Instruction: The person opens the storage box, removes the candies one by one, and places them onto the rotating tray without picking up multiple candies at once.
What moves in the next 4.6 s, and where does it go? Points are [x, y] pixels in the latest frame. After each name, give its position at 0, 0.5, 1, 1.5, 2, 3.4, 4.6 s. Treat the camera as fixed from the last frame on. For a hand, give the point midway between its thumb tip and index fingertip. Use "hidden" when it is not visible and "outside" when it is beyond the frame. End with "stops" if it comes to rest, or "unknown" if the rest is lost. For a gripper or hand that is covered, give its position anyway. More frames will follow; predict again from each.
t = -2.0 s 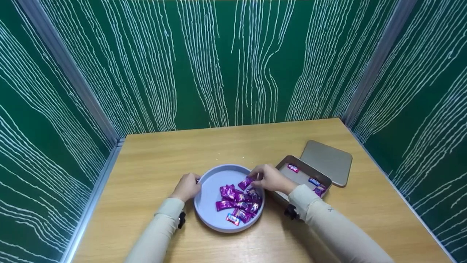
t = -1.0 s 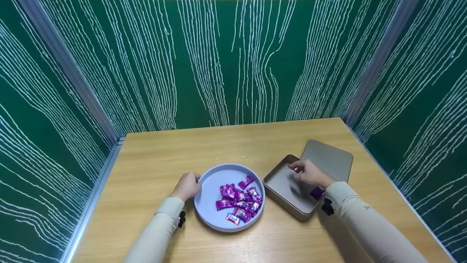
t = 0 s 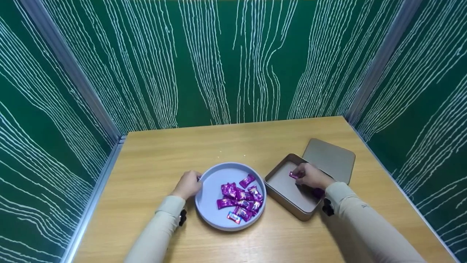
small pink wrapped candy: [294, 175] [294, 182] [292, 181] [284, 170] [264, 173] [238, 192] [242, 188]
right hand: [303, 178] [303, 183] [305, 182] [295, 172] [274, 173] [248, 189] [295, 181]

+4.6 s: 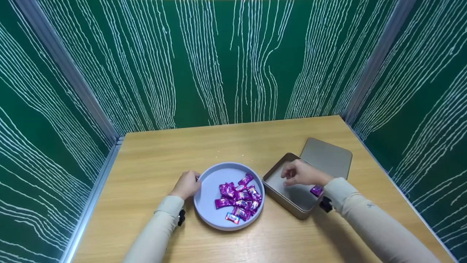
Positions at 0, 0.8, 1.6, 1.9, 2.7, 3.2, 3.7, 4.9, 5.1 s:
purple wrapped candy: [317, 191] [317, 192] [309, 190] [304, 190] [301, 189] [290, 176] [265, 174] [240, 190] [241, 189]
right hand: [293, 180] [318, 188] [314, 189] [311, 186] [312, 188] [302, 176] [276, 174] [250, 190] [251, 189]

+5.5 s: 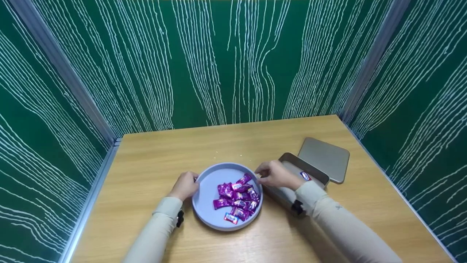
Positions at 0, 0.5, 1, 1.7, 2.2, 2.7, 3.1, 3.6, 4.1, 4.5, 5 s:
blue and white wrapped candy: [305, 176] [305, 176] [305, 175] [298, 184] [296, 184] [293, 180] [282, 170] [259, 171] [244, 182] [238, 188] [237, 190]
right hand: [266, 177] [296, 174] [308, 177] [306, 182] [304, 184] [302, 181] [292, 171] [269, 173] [253, 183] [248, 188] [246, 190]

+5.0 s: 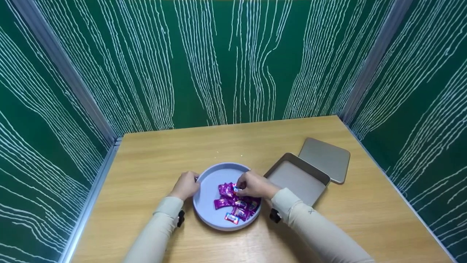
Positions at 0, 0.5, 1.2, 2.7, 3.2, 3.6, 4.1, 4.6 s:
right hand: [246, 190] [246, 192] [246, 192] [258, 180] [266, 176] [270, 175] [272, 176] [276, 174]

